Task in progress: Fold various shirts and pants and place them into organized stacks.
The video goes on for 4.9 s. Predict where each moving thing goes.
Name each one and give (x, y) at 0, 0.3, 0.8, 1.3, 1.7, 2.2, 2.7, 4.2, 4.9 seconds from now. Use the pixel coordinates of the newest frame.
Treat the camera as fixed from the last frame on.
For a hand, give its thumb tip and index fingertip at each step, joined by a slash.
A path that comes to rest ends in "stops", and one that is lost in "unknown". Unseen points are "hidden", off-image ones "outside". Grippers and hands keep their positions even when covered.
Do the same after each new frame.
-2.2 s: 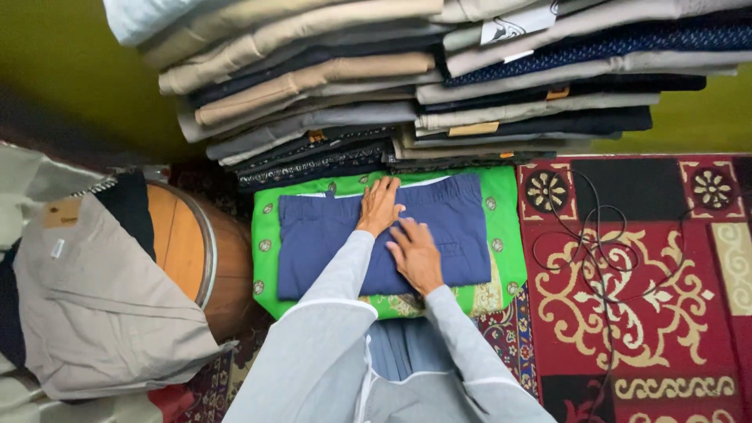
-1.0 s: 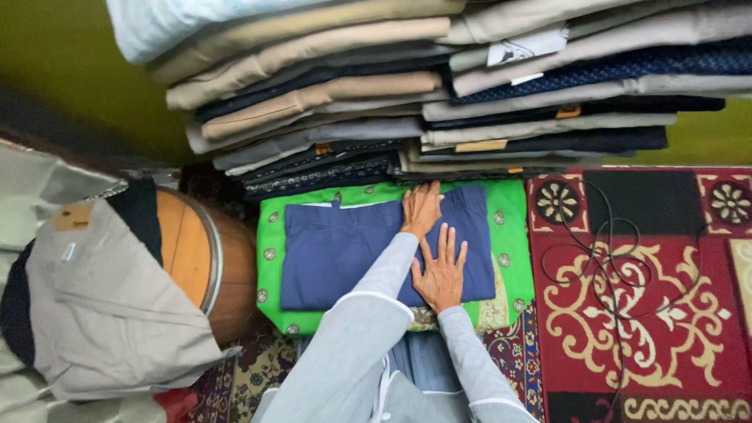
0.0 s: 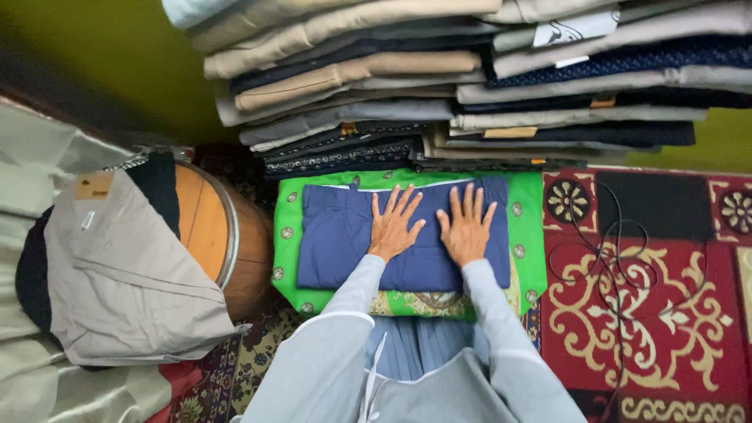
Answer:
blue shorts: (403, 236) (403, 236) (403, 236) (403, 236) (403, 236) (420, 232) (416, 230) (401, 226) (402, 221)
left hand: (422, 222)/(421, 195) (416, 213)/(419, 186) (366, 228)/(354, 203) (366, 230)/(355, 203) (349, 245)/(319, 227) (356, 248)/(313, 232) (353, 251)/(314, 228) (315, 254)/(307, 244) (336, 239)/(318, 234)
right hand: (439, 212)/(452, 189) (421, 228)/(430, 204) (423, 227)/(432, 203) (370, 221)/(370, 205) (371, 224)/(371, 204) (324, 187)/(334, 181) (331, 228)/(334, 210) (477, 252)/(489, 251) (471, 235)/(484, 237)

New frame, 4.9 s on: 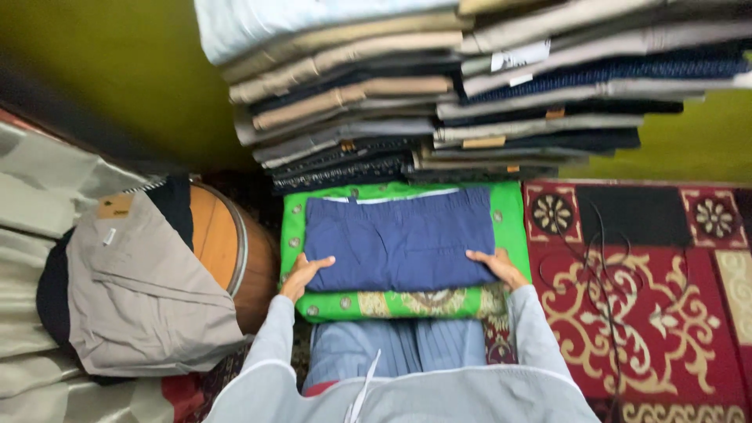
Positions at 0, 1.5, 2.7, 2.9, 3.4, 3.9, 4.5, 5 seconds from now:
blue shorts: (399, 242) outside outside stops
light grey-beige shorts: (143, 294) (143, 294) (143, 294) (143, 294) (143, 294) (142, 325) (145, 320) (160, 341)
left hand: (339, 260)/(322, 257) (203, 21)/(195, 11) outside outside outside (239, 298)/(217, 293) (209, 255)/(174, 253) (248, 332)/(215, 323)
right hand: (464, 253)/(476, 255) outside outside outside outside (326, 190)/(323, 189) (322, 282)/(325, 267) (240, 267)/(252, 256)

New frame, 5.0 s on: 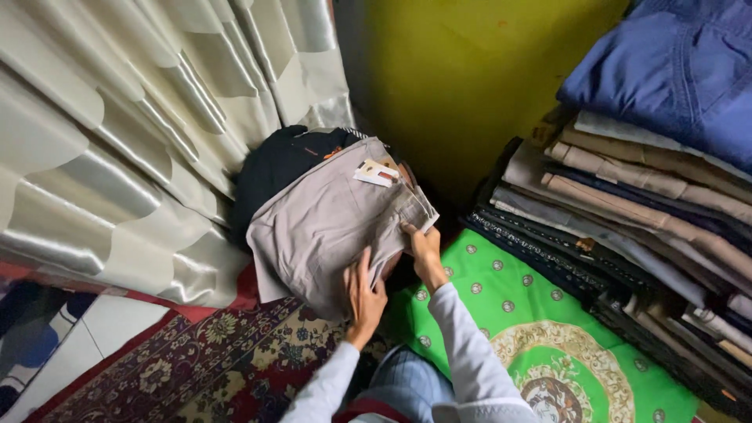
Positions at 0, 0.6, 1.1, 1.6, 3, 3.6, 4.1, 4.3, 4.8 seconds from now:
light grey-beige shorts: (331, 226) (436, 272) outside (553, 358) (619, 400) (532, 370) (544, 363) stops
left hand: (377, 275)/(371, 248) (289, 271)/(273, 266) (524, 241)/(553, 235) (411, 298)/(430, 306) outside (481, 300)/(487, 278) (541, 346)/(564, 342) (513, 300)/(527, 280) (574, 331)/(589, 319)
right hand: (405, 223)/(412, 222) (554, 295)/(551, 273) outside outside outside outside (597, 389)/(608, 398) (604, 399)/(601, 412) (606, 403)/(603, 416)

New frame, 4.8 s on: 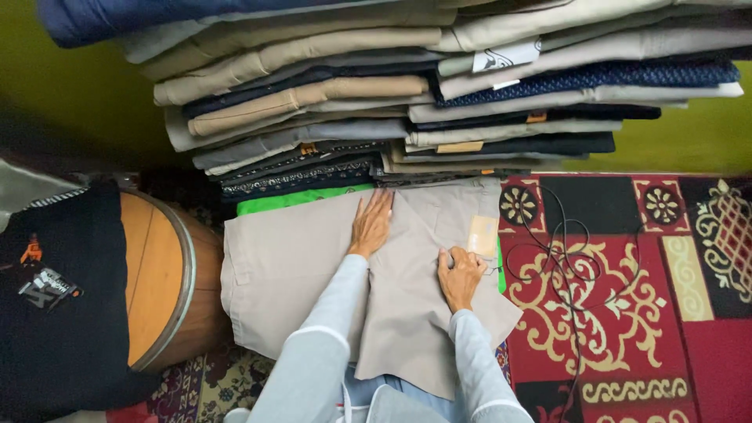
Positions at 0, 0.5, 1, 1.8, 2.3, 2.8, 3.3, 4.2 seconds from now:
left hand: (389, 213)/(392, 193) (315, 234)/(291, 208) (365, 253)/(379, 238) (375, 240)/(371, 216) (357, 302)/(365, 279) (297, 307)/(287, 280) (283, 306)/(287, 288) (251, 325)/(253, 326)
right hand: (440, 248)/(446, 258) (439, 249)/(445, 260) (440, 249)/(447, 258) (439, 249)/(446, 258) (440, 249)/(447, 259) (495, 293)/(507, 291) (488, 295)/(493, 300) (346, 345)/(330, 323)

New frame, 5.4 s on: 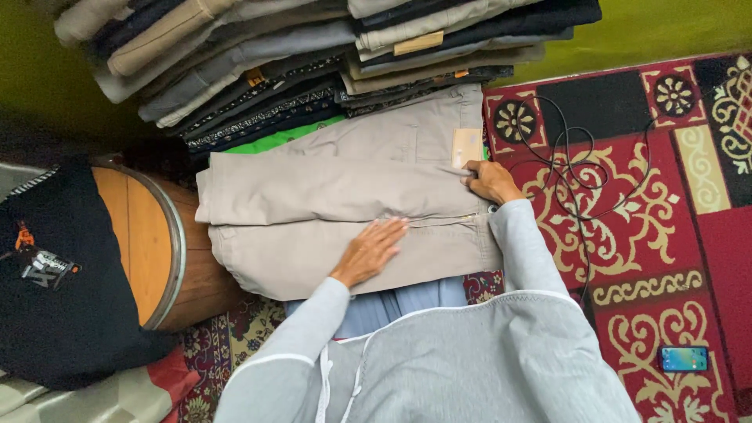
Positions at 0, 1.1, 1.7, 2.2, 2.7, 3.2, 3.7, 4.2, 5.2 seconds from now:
left hand: (400, 248)/(409, 228) (410, 231)/(413, 213) (411, 225)/(413, 213) (411, 231)/(409, 212) (410, 231)/(409, 211) (422, 221)/(421, 202) (472, 220)/(474, 188) (473, 218)/(478, 186) (393, 246)/(398, 238)
right hand: (467, 182)/(463, 176) (466, 203)/(467, 201) (465, 245)/(459, 243) (460, 233)/(468, 231) (448, 229)/(467, 230) (462, 231)/(468, 231) (462, 228)/(465, 233) (430, 230)/(435, 234) (439, 233)/(448, 240)

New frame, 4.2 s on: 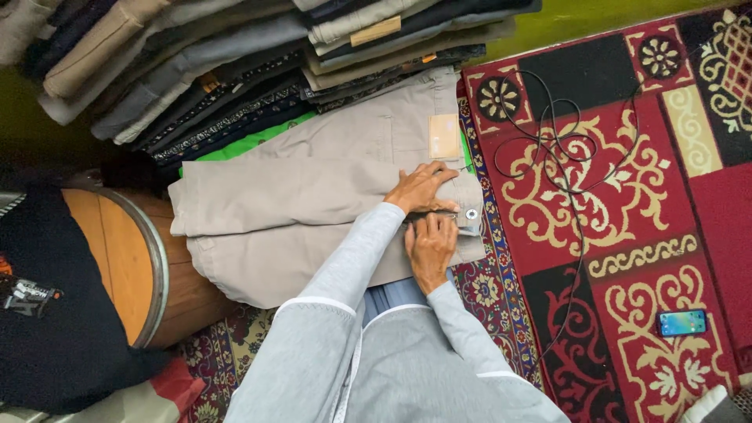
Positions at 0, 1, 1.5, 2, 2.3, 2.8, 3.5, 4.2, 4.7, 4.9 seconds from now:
light grey-beige shorts: (335, 196) (328, 204) (330, 204) (325, 204) (326, 201) (330, 203) (327, 201) (332, 215) stops
left hand: (455, 208)/(458, 174) (375, 246)/(380, 237) (376, 245)/(382, 236) (406, 221)/(404, 219) (403, 243)/(415, 236) (359, 259)/(355, 236) (165, 271)/(205, 258) (333, 232)/(337, 211) (329, 179)/(328, 155) (361, 171)/(349, 141)
right hand: (413, 225)/(418, 228) (422, 227)/(432, 234) (455, 227)/(463, 232) (443, 222)/(479, 179) (445, 224)/(457, 203) (457, 233)/(455, 230) (405, 237)/(387, 227) (344, 233)/(344, 209) stops

